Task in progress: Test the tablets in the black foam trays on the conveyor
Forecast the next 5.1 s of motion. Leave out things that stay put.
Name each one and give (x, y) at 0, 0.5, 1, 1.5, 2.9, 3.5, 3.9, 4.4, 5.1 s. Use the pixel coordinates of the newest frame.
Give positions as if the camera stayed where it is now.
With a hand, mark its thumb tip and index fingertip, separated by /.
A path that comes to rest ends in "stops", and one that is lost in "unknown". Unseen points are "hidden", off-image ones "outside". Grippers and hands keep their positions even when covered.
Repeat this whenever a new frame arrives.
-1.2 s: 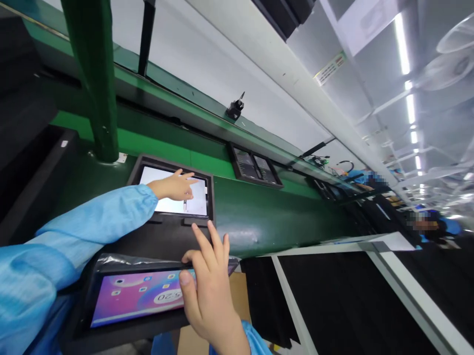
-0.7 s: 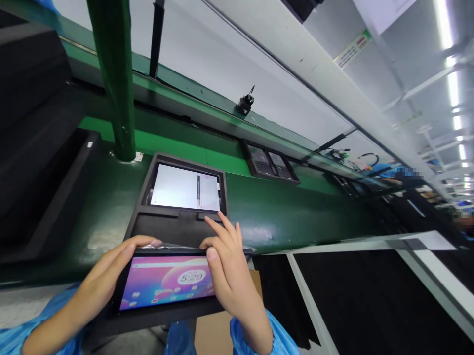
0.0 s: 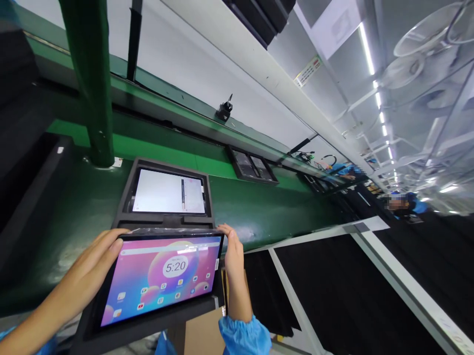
black tablet: (163, 274) (157, 266) stops
left hand: (120, 238)/(128, 232) (117, 240)/(124, 224) (117, 286)/(109, 243) (113, 283)/(110, 246) (112, 253)/(110, 223) (118, 267)/(139, 248) (112, 269)/(133, 249) (116, 235)/(118, 210) (140, 171)/(136, 159)
right hand: (232, 231)/(216, 229) (177, 194)/(172, 199) (174, 199)/(168, 199) (200, 195)/(198, 193) (205, 262)/(217, 239) (206, 266)/(218, 240) (209, 264)/(217, 241) (203, 268)/(215, 238) (171, 181)/(166, 179)

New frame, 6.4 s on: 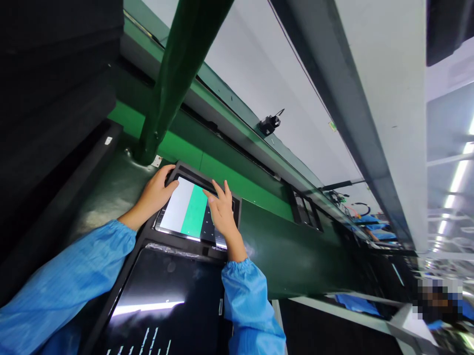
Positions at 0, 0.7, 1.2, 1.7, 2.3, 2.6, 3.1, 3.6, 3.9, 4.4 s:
left hand: (176, 181)/(176, 167) (176, 181)/(175, 167) (176, 182)/(176, 167) (176, 181)/(176, 166) (176, 181)/(177, 166) (176, 181)/(176, 166) (176, 181)/(175, 167) (181, 197)/(179, 167) (177, 185)/(175, 164) (173, 186)/(174, 163)
right hand: (208, 197)/(199, 192) (219, 200)/(209, 195) (213, 233)/(203, 227) (208, 202)/(202, 194) (204, 198)/(200, 191) (203, 204)/(195, 201) (219, 209)/(217, 198) (229, 255)/(237, 238) (154, 348)/(150, 320) outside

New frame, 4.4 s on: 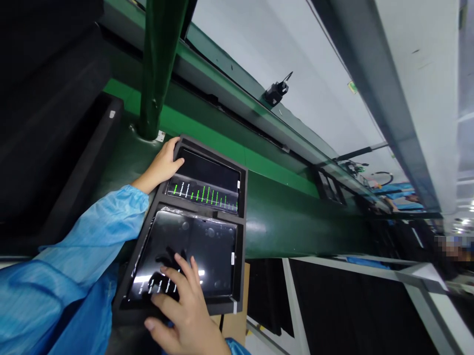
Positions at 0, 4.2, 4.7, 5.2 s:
black foam tray with two tablets: (199, 209) (268, 150) stops

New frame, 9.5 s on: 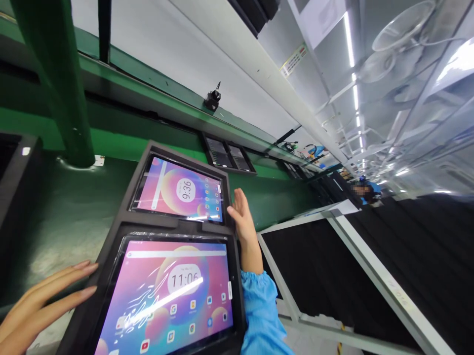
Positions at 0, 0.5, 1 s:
right hand: (226, 207)/(236, 189) (222, 197)/(217, 189) (215, 181)/(212, 176)

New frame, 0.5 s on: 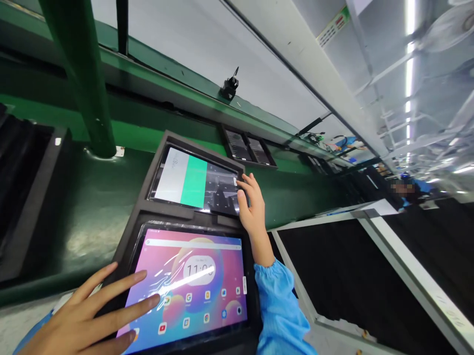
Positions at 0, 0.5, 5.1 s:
right hand: (240, 191)/(235, 183) (232, 175)/(229, 169) (263, 269)/(270, 244)

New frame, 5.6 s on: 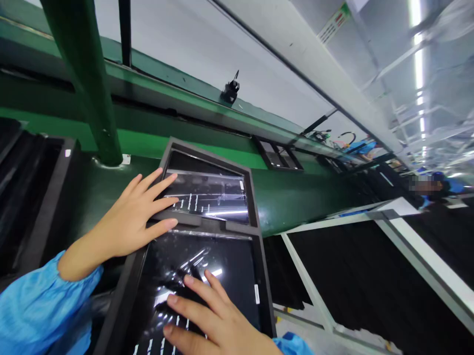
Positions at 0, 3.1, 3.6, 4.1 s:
black foam tray with two tablets: (204, 226) (242, 178) (243, 153) (225, 143)
black foam tray with two tablets: hidden (244, 245) (244, 245) (216, 226)
right hand: outside/(165, 328) (273, 215)/(262, 212) (255, 152)/(253, 155) unknown

